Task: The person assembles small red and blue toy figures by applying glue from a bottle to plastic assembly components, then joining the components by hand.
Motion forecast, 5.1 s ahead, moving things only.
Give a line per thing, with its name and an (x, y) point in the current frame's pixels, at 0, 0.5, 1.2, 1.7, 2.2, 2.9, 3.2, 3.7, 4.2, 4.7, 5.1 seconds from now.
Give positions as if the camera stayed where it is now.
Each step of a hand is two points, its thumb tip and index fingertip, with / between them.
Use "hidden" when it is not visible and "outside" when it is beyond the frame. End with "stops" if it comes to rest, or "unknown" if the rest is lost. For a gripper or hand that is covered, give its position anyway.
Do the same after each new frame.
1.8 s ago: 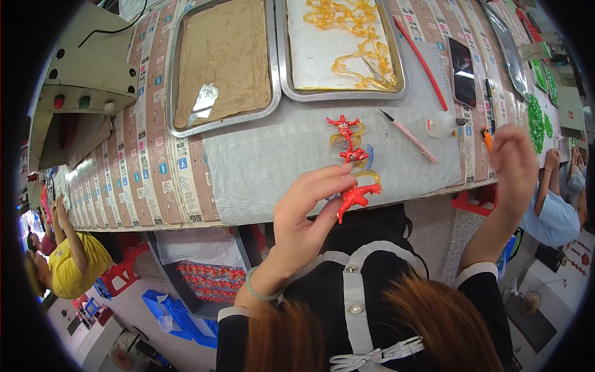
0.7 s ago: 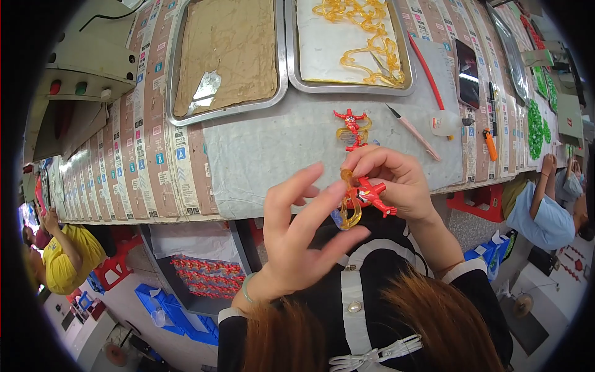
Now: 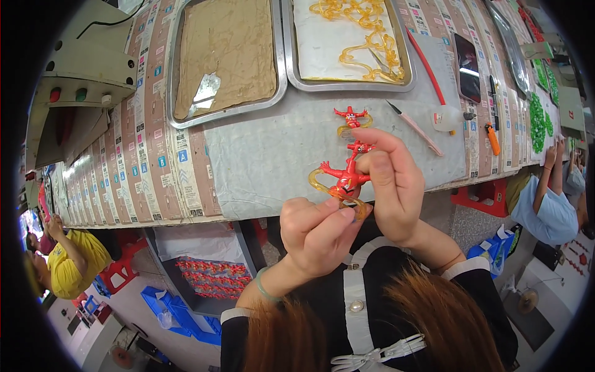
red toy figure with yellow swirl and blue base: (345, 184) (345, 183) (347, 192) (341, 186) (325, 192) (224, 225) hidden hidden hidden hidden hidden
red toy figure with yellow swirl and blue base: (359, 148) (359, 148) (359, 148) (359, 148) (359, 148) (359, 148) (359, 148) (352, 156) (334, 200) (320, 190) (321, 200)
left hand: (363, 211)/(346, 215) (359, 207)/(344, 217) (367, 226)/(323, 209) (328, 208)/(311, 191) (345, 230)/(300, 194) (224, 231)/(224, 229) (215, 237)/(206, 241) (295, 190)/(292, 171) (327, 199)/(333, 190) (310, 191)/(329, 158) (324, 232)/(310, 158)
right hand: (374, 156)/(359, 134) (381, 160)/(363, 139) (385, 185)/(355, 161) (359, 176)/(350, 160) (353, 179)/(342, 163) (353, 138)/(338, 119) (402, 106)/(399, 89) (353, 169)/(360, 152) (356, 184)/(352, 171) (349, 202)/(349, 195) (350, 206)/(350, 200)

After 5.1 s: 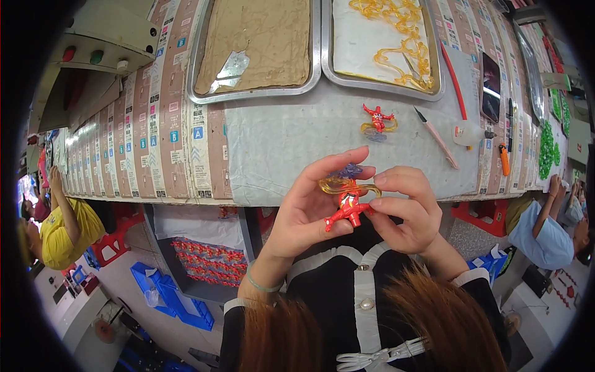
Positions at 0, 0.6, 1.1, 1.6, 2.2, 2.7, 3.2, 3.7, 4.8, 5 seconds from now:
red toy figure with yellow swirl and blue base: (349, 197) (349, 202) (215, 208) hidden hidden hidden hidden hidden hidden hidden
red toy figure with yellow swirl and blue base: (377, 122) (377, 122) (377, 122) (376, 122) (341, 174) (350, 180) (343, 195) (350, 201) hidden hidden
left hand: (350, 230)/(345, 152) (329, 212)/(329, 167) (210, 211)/(213, 212) (180, 217)/(173, 216) (333, 192)/(337, 173) (330, 200)/(344, 173) (334, 197)/(330, 169) (342, 206)/(335, 182) (189, 221)/(184, 221) (150, 191)/(147, 181)
right hand: (372, 207)/(378, 201) (362, 206)/(359, 191) (391, 157)/(387, 133) (388, 137)/(392, 112) (367, 178)/(364, 158) (375, 189)/(381, 171) (362, 206)/(371, 195) (369, 211)/(377, 195) (372, 145)/(367, 127) (356, 65)/(353, 49)

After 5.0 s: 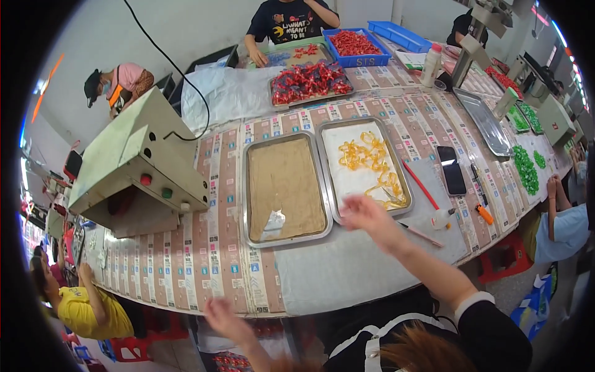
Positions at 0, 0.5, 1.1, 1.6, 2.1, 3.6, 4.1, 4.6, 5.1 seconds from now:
metal tray lined with brown paper: (284, 188) (284, 191) (246, 173) (230, 126) (267, 82) (285, 101) stops
metal tray heaped with red and blue figures: (311, 84) (310, 85) (313, 88) (302, 95) (270, 168) (280, 216) (272, 212) (282, 198) (282, 198)
left hand: (215, 303)/(210, 296) (252, 239)/(250, 232) (223, 240)/(220, 241) (192, 193)/(190, 192) (274, 90)/(272, 92) (379, 267)/(382, 257) (277, 269)/(267, 260) (280, 235)/(276, 225) (271, 243)/(264, 233)
right hand: (347, 214)/(345, 202) (314, 106)/(315, 108) (317, 103)/(318, 102) (312, 114)/(313, 109) (299, 184)/(295, 176) (314, 211)/(303, 189) (313, 202)/(316, 186) (335, 234)/(330, 215) (381, 197)/(380, 191)

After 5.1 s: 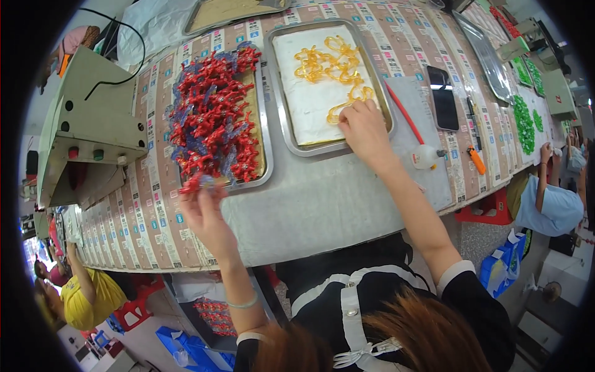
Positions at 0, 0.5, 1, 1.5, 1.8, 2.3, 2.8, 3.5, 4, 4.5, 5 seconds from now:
red toy figure with blue base: (201, 185) (307, 204) (317, 221) (321, 228) (322, 231) (318, 229) (319, 221) (316, 223) (323, 212) (312, 213) (312, 210)
translucent yellow swirl piece: (338, 113) (339, 183) (336, 202) (344, 197) (323, 220) (315, 224) (314, 221) (310, 212) (318, 205) (327, 210) (326, 207)
left hand: (204, 191)/(195, 178) (289, 202)/(292, 179) (304, 213)/(312, 196) (312, 217)/(323, 201) (312, 220)/(322, 202) (308, 229)/(317, 207) (306, 227)/(315, 208) (301, 212)/(311, 195) (303, 209)/(305, 189) (319, 219)/(318, 210) (319, 213)/(317, 208)
right hand: (349, 118)/(348, 111) (344, 182)/(330, 180) (343, 203)/(334, 200) (350, 203)/(343, 201) (335, 224)/(333, 219) (326, 234)/(335, 230) (326, 230)/(334, 226) (335, 225)/(331, 218) (333, 222)/(329, 204) (338, 213)/(335, 206) (336, 210)/(336, 205)

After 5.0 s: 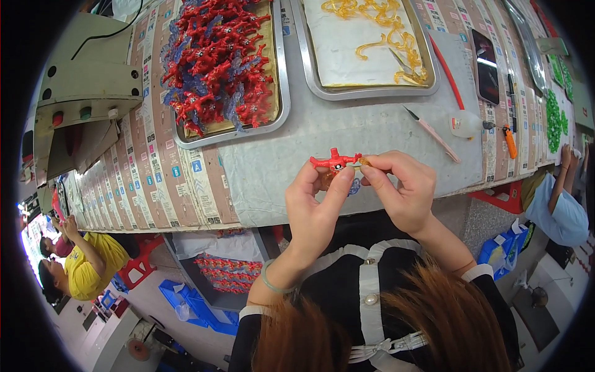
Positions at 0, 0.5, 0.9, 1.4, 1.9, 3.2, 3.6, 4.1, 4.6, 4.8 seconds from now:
red toy figure with blue base: (337, 166) (340, 161) (343, 180) (356, 184) (353, 187) (352, 190) (353, 192) (339, 185) stops
translucent yellow swirl piece: (356, 165) (359, 161) (345, 169) (358, 176) (351, 179) (349, 181) (350, 184) (341, 173) stops
translucent white glue bottle: (466, 124) (466, 124) (466, 124) (479, 126) (436, 184) (425, 201) (425, 205) (441, 192) (432, 190) (431, 193)
left hand: (347, 172)/(344, 165) (351, 171)/(347, 161) (323, 160)/(350, 149) (343, 181)/(352, 149) (339, 192)/(344, 151) (340, 194)/(346, 149) (339, 194)/(348, 150) (307, 171)/(333, 147) (306, 169)/(334, 148) unknown
right hand: (367, 170)/(368, 164) (369, 168)/(365, 157) (370, 204)/(367, 195) (463, 125)/(477, 115) (421, 209)/(441, 172) (409, 225)/(436, 185) (407, 228)/(438, 188) (440, 211)/(454, 173) (425, 209)/(444, 173) (421, 214)/(442, 178)

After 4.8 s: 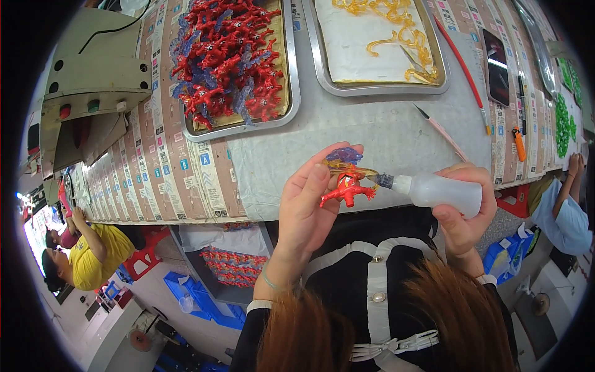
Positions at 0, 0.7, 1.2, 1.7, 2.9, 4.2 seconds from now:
red toy figure with blue base: (350, 180) (356, 176) (369, 182) (344, 165) (337, 165) (358, 183)
translucent yellow swirl piece: (351, 168) (357, 164) (374, 169) (348, 170) (341, 172) (347, 188)
translucent white glue bottle: (440, 193) (450, 168) (419, 160) (437, 154) (443, 187) (472, 107)
right hand: (429, 213)/(451, 178) (484, 171)/(451, 148) (450, 147)/(409, 147) (468, 157)/(438, 139) (435, 208)/(456, 171) (389, 193)/(384, 182)

